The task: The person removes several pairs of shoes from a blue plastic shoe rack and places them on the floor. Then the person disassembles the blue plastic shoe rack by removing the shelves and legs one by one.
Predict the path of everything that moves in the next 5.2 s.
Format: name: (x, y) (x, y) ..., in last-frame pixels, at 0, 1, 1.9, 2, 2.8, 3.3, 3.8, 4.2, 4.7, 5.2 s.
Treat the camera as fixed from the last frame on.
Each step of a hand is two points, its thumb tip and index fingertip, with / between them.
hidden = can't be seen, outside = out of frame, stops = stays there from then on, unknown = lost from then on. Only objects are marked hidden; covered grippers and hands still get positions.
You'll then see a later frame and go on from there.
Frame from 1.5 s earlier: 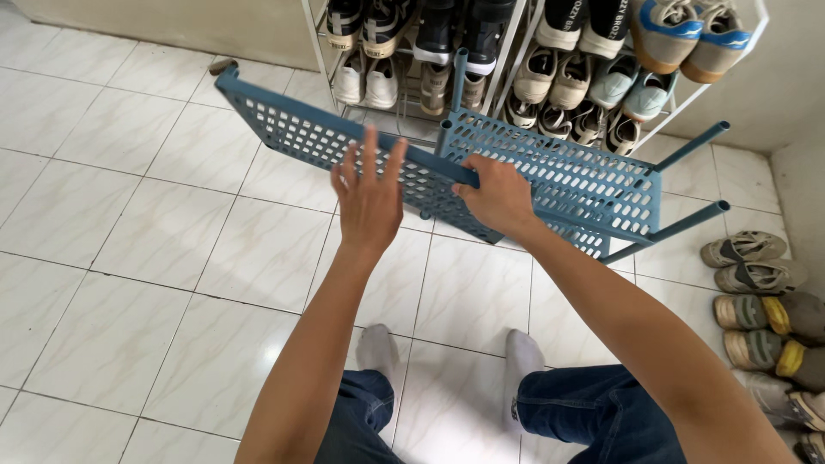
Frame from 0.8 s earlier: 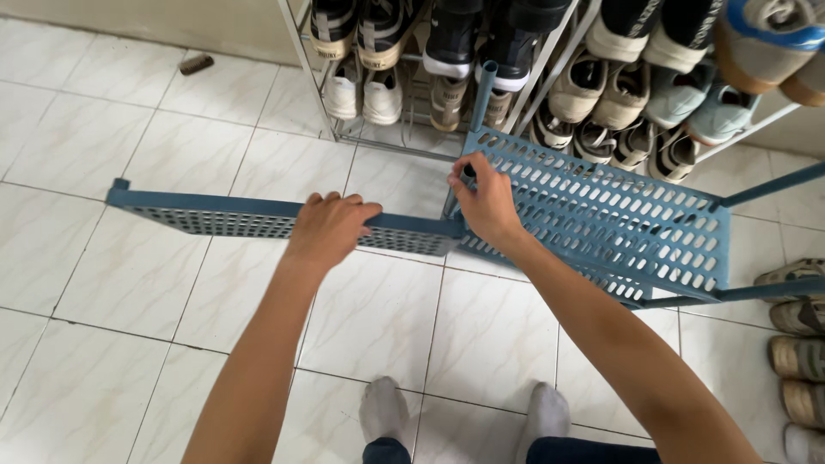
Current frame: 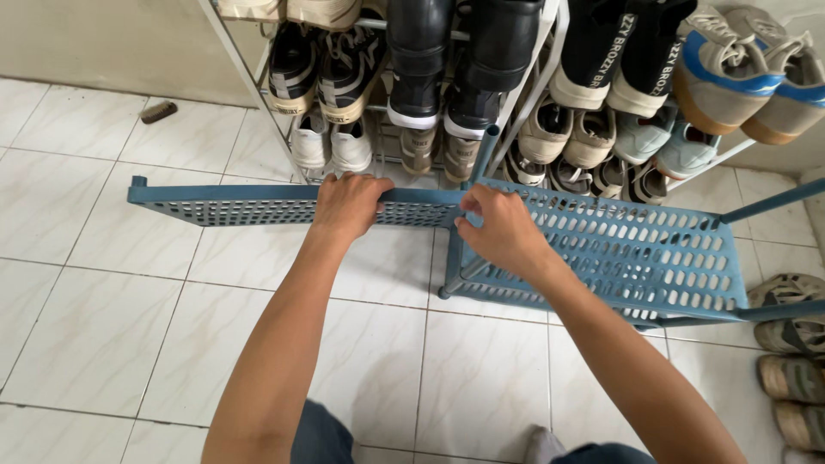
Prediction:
blue perforated shelf panel: (303, 206) (324, 230) (337, 221) (333, 218) (338, 204) (348, 214) stops
blue plastic leg tube: (480, 263) (480, 263) (480, 263) (480, 263) (480, 263) (480, 263) (480, 263) (534, 309) (536, 280) (536, 271)
left hand: (378, 206)/(388, 191) (374, 226)/(383, 210) (385, 223)/(398, 207) (383, 223)/(396, 204) (357, 219)/(330, 188) (401, 220)/(397, 195) (506, 291)/(514, 261) (537, 291)/(539, 277) (525, 269)/(525, 263) (521, 262)/(523, 251)
right hand: (460, 221)/(466, 206) (441, 240)/(432, 210) (436, 242)/(438, 217) (434, 234)/(432, 214) (432, 218)/(435, 189) (447, 233)/(443, 211) (502, 228)/(503, 217) (564, 254)/(551, 242) (519, 298)/(517, 272) (514, 289)/(511, 267)

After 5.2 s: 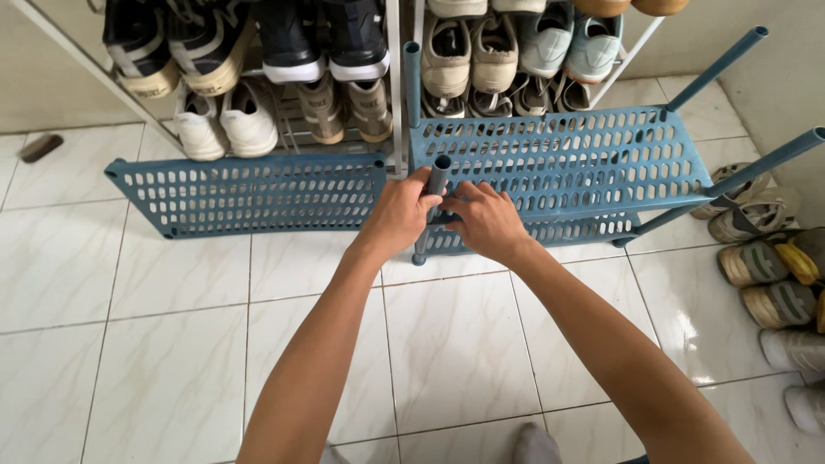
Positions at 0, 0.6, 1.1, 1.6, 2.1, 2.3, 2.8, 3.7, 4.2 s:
blue plastic leg tube: (436, 186) (439, 195) (439, 195) (437, 190) (421, 187) (399, 171) (387, 222) (345, 265) (346, 266)
left hand: (440, 194)/(441, 182) (446, 211)/(449, 191) (442, 210)/(437, 200) (448, 203)/(430, 193) (444, 205)/(425, 196) (425, 190)/(407, 186) (381, 236)/(377, 220) (340, 272)/(342, 264) (333, 272)/(342, 262)
right hand: (450, 231)/(442, 208) (453, 235)/(453, 211) (452, 233)/(449, 210) (450, 230)/(448, 208) (443, 232)/(446, 207) (441, 230)/(441, 207) (399, 219)/(400, 210) (376, 287)/(378, 256) (376, 293)/(371, 257)

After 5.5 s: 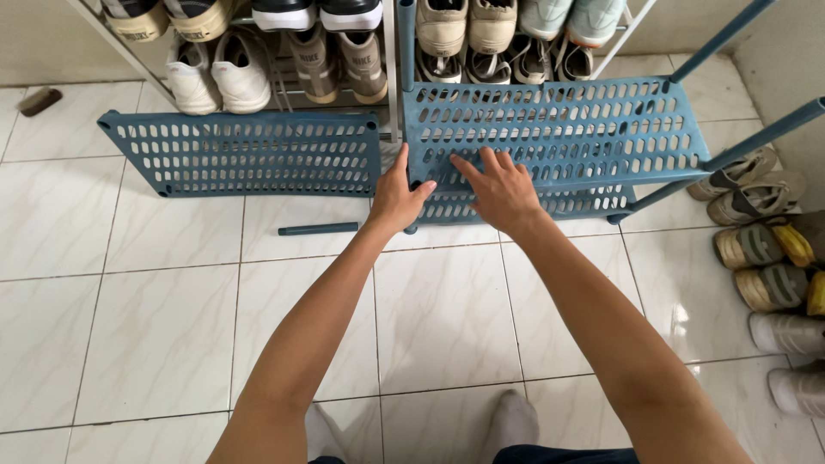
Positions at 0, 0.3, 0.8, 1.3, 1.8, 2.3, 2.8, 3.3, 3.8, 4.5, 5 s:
blue plastic shoe rack: (552, 138) (551, 142) (550, 183) (540, 185) stops
blue plastic leg tube: (407, 44) (407, 44) (407, 44) (407, 44) (399, 106) (399, 105) (402, 107) (389, 99) (399, 132) (329, 195) (328, 222)
left hand: (431, 188)/(400, 147) (437, 193)/(401, 147) (421, 207)/(394, 159) (395, 139)/(390, 104) (403, 126)/(404, 110) (407, 121)/(396, 114) (405, 133)/(402, 122) (406, 125)/(392, 120) (368, 148)/(374, 129) (311, 203)/(312, 190) (311, 226)/(318, 214)
right hand: (476, 207)/(456, 157) (486, 197)/(454, 164) (485, 242)/(449, 206) (458, 215)/(440, 188) (397, 191)/(411, 140) (399, 191)/(411, 142) (398, 190)/(411, 142) (398, 189)/(412, 143) (400, 172)/(434, 107) (348, 198)/(340, 186) (346, 239)/(342, 209)

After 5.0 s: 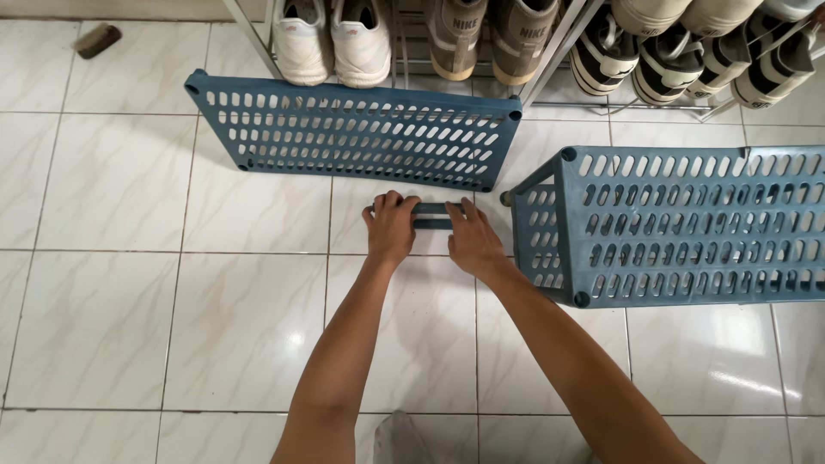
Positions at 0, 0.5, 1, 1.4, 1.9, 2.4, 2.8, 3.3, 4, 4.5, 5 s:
left hand: (410, 217)/(419, 203) (408, 221)/(411, 204) (437, 177)/(443, 161) (565, 174)/(547, 142) (609, 204)/(559, 160) (637, 162)/(627, 100) (802, 236)/(822, 184) outside outside outside outside
right hand: (453, 239)/(450, 202) (455, 252)/(452, 209) (443, 211)/(444, 172) (619, 191)/(620, 150) (712, 235)/(726, 194) (769, 240)/(777, 205) outside outside outside outside outside

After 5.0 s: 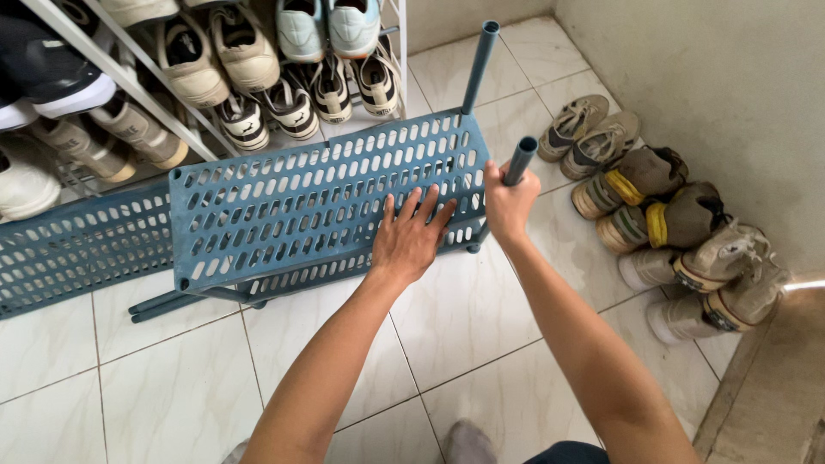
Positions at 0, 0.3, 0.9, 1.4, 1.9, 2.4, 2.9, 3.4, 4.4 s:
blue plastic leg tube: (516, 168) (517, 174) (422, 169) (292, 227) (124, 265) (174, 320) (179, 318) (168, 321) (168, 321)
left hand: (444, 231)/(453, 201) (442, 231)/(453, 203) (415, 218)/(422, 195) (278, 224)/(284, 195) (139, 270)/(128, 255) (188, 321)/(197, 307) (193, 320)/(198, 308) (192, 281)/(171, 265) (353, 262)/(381, 213)
right hand: (489, 167)/(497, 188) (491, 167)/(501, 190) (434, 184)/(448, 172) (308, 238)/(315, 222) (191, 280)/(179, 237) (180, 282)/(173, 241) (182, 283)/(174, 244) (256, 244)/(249, 228) (502, 200)/(503, 181)

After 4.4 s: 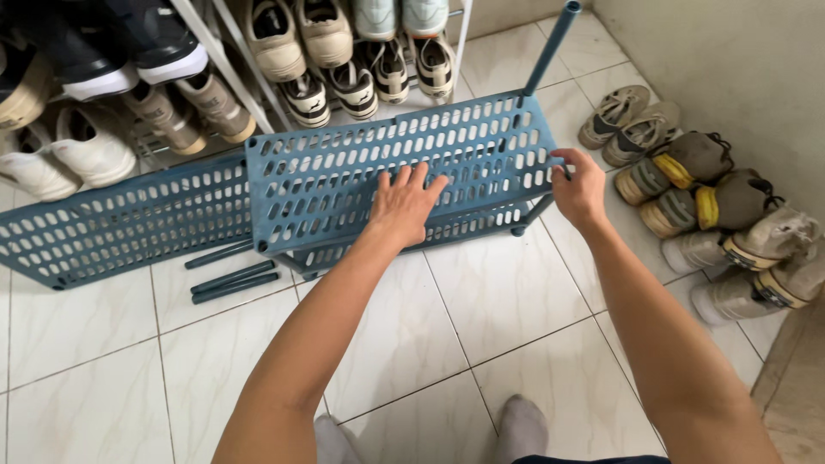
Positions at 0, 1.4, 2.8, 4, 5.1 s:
blue plastic shoe rack: (402, 174) (397, 199) (406, 211) stops
blue plastic leg tube: (549, 50) (549, 50) (563, 109) (577, 103) (295, 199)
left hand: (415, 228)/(444, 180) (451, 241)/(470, 215) (515, 201)/(504, 167) (514, 203)/(500, 165) (294, 217)/(281, 211)
right hand: (557, 168)/(558, 150) (547, 173)/(556, 168) (530, 119)/(545, 122) (549, 97)/(561, 117) (376, 264)/(372, 205)

